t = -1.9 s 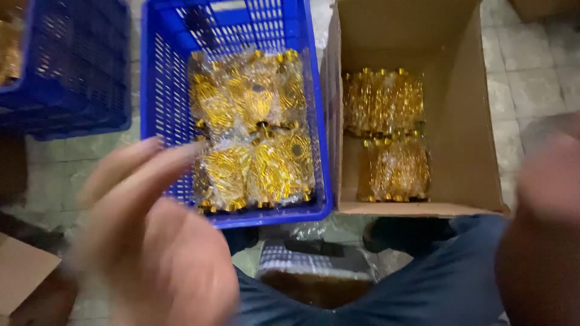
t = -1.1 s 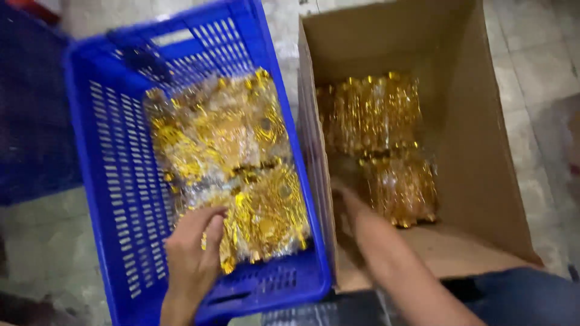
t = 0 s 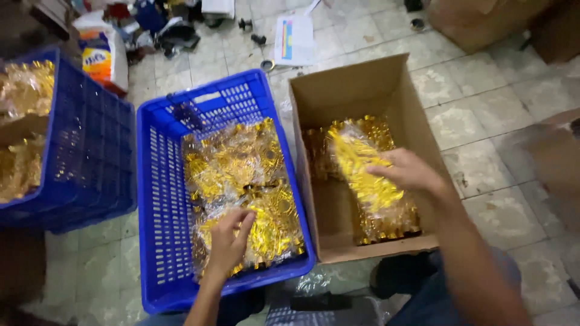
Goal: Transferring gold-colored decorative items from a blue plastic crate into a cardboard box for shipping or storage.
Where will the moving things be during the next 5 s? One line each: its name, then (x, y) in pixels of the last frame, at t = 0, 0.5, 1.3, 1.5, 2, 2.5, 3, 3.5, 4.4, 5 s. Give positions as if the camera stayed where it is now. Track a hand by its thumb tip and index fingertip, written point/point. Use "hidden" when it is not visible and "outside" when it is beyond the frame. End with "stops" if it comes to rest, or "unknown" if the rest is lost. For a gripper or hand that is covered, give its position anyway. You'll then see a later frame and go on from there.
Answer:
gold ornament in clear wrap: (365, 169) (277, 217) (267, 232) stops
gold ornament in clear wrap: hidden hidden hidden hidden (366, 218) (363, 217) (360, 216) (344, 173) (224, 207) (220, 185)
left hand: (253, 216)/(258, 215) (277, 227)/(263, 211) (233, 172)/(215, 168) (256, 205)/(251, 196) (262, 224)/(253, 215) (265, 222)/(258, 209) (265, 220)/(258, 205) (280, 208)/(278, 204) (213, 202)/(209, 195) (220, 209)/(218, 198)
right hand: (366, 169)/(377, 180) (314, 222)/(314, 218) (334, 214)/(328, 202) (338, 202)/(333, 193) (358, 204)/(361, 203) (366, 207)/(367, 199) (363, 210)/(362, 214) (343, 169)/(360, 179) (316, 204)/(316, 197) (336, 171)/(339, 169)

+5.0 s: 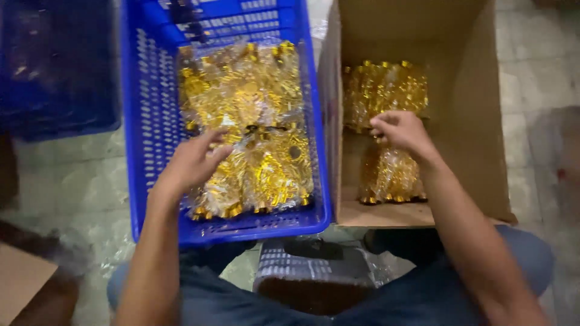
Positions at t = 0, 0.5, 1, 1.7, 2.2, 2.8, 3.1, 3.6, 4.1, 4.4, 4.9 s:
gold ornament in clear wrap: hidden hidden hidden hidden hidden hidden hidden hidden (375, 165) (390, 137) (295, 151)
gold ornament in clear wrap: hidden (377, 163) (375, 160) (376, 166) (373, 169) (368, 163) (358, 164) (353, 162) (348, 170) stops
left hand: (231, 148)/(227, 134) (236, 162)/(232, 146) (239, 165)/(234, 150) (251, 160)/(242, 143) (252, 159)/(244, 142) (255, 157)/(247, 142) (255, 163)/(248, 148) (255, 165)/(248, 146) (261, 166)/(254, 148) (304, 172)/(301, 165) (293, 163)/(282, 147)
right hand: (369, 125)/(371, 123) (391, 167)/(385, 168) (388, 160)/(384, 164) (379, 181)/(383, 175) (375, 165)/(386, 163) (365, 172)/(375, 170) (356, 159)/(361, 171) (351, 166)/(352, 174) (375, 148)/(379, 147) (395, 138)/(416, 153) (348, 149)/(346, 141)

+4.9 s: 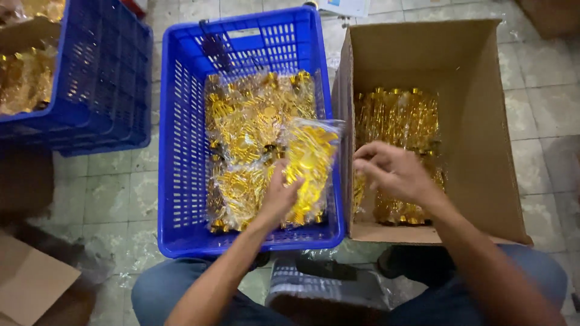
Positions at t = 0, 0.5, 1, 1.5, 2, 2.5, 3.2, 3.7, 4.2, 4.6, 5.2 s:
gold ornament in clear wrap: (308, 168) (281, 143) (269, 117) (269, 117) (269, 117) (269, 117) (269, 117) (269, 117) hidden hidden hidden
gold ornament in clear wrap: (359, 192) (359, 192) (359, 192) (359, 192) (359, 192) (358, 190) (403, 140) (335, 176) (273, 148) (272, 126) (272, 126)
left hand: (307, 178)/(296, 163) (279, 160)/(268, 144) (308, 159)/(301, 152) (330, 213)/(323, 234) (300, 183)/(296, 193) (293, 169)/(291, 179) (304, 171)/(302, 180) (335, 205)/(316, 206) (280, 171)/(259, 157) (267, 151)/(243, 144) (302, 159)/(297, 154)
right hand: (359, 164)/(356, 157) (372, 151)/(370, 144) (375, 154)/(370, 147) (367, 167)/(364, 161) (390, 150)/(392, 151) (355, 199)/(357, 201) (404, 146)/(412, 154) (343, 183)/(365, 194) (360, 171)/(356, 171) (380, 151)/(379, 149) (389, 179)/(399, 178)

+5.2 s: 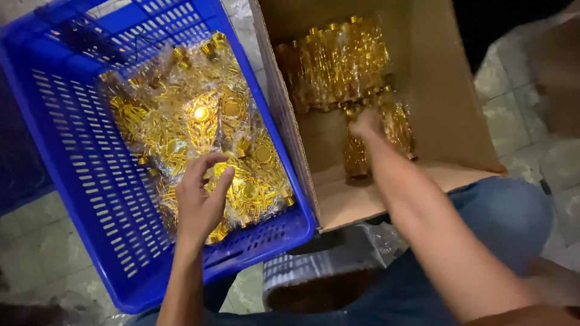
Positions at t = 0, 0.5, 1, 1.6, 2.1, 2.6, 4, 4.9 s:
gold ornament in clear wrap: (355, 145) (345, 149) (356, 101) (270, 177) (180, 184) (167, 167) stops
gold ornament in clear wrap: hidden hidden hidden hidden hidden hidden (341, 149) (251, 211)
left hand: (232, 165)/(226, 158) (234, 162)/(228, 153) (234, 164)/(232, 157) (260, 192)/(248, 171) (164, 196)/(144, 176) (171, 185)/(162, 178) (207, 179)/(198, 163) (268, 215)/(243, 182)
right hand: (349, 129)/(358, 124) (346, 146)/(346, 149) (353, 105)/(360, 105) (278, 195)/(269, 182) (296, 152)/(288, 149) (318, 104)/(322, 101) (332, 138)/(333, 142) (278, 195)/(269, 183)

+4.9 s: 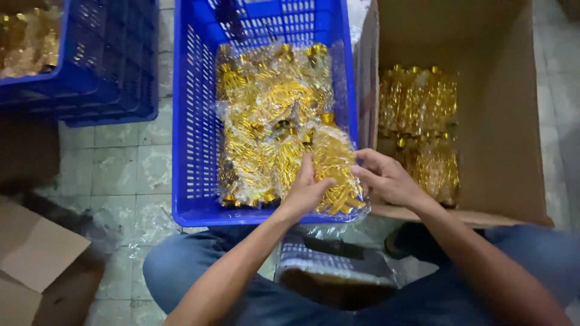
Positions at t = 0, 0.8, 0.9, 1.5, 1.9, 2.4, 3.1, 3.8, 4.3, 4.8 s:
gold ornament in clear wrap: (333, 169) (269, 93) (261, 90) (260, 63) stops
gold ornament in clear wrap: hidden hidden hidden hidden (409, 176) (392, 178) (397, 170) (403, 175) (400, 178) (401, 118)
left hand: (342, 181)/(325, 152) (260, 102)/(249, 95) (254, 93)/(242, 90) (314, 120)/(306, 118) (291, 154)/(298, 150) (274, 116)/(272, 114) (287, 115)/(282, 116) (291, 114)/(287, 114) (296, 119)/(298, 113) (346, 162)/(342, 147)
right hand: (354, 170)/(347, 160) (385, 144)/(380, 140) (385, 142)/(382, 134) (392, 128)/(390, 123) (411, 126)/(407, 128) (386, 165)/(399, 179) (389, 180)/(391, 179) (408, 175)/(415, 177) (403, 172)/(404, 176) (409, 101)/(404, 105)

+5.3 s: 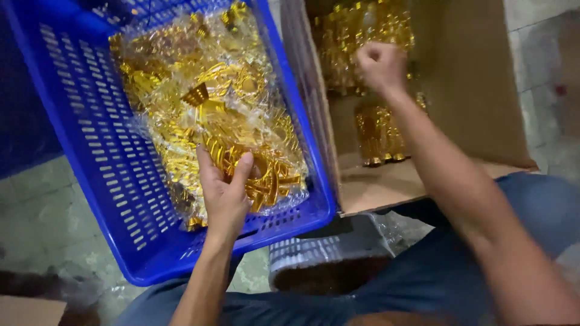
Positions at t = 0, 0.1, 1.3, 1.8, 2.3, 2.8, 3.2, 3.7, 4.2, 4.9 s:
gold ornament in clear wrap: (245, 158) (241, 153) (257, 144) (269, 184) (266, 195) (234, 109) (232, 26) stops
gold ornament in clear wrap: hidden hidden (374, 124) (383, 92) (281, 194) (235, 115) (234, 32) stops
gold ornament in clear wrap: hidden hidden hidden hidden hidden hidden hidden (367, 137) (367, 137) (354, 131)
left hand: (251, 162)/(222, 136) (253, 150)/(212, 129) (256, 143)/(229, 124) (265, 169)/(234, 144) (303, 182)/(274, 180) (248, 121)/(209, 105) (237, 38)/(203, 27) (249, 84)/(229, 61) (227, 165)/(225, 159) (264, 168)/(261, 158)
right hand: (357, 56)/(355, 62) (371, 107)/(377, 96) (381, 114)/(379, 116) (376, 70)/(391, 84) (320, 152)/(321, 147) (347, 144)/(342, 134) (351, 136)/(348, 125) (429, 66)/(428, 58) (386, 89)/(389, 95) (360, 138)/(372, 133)

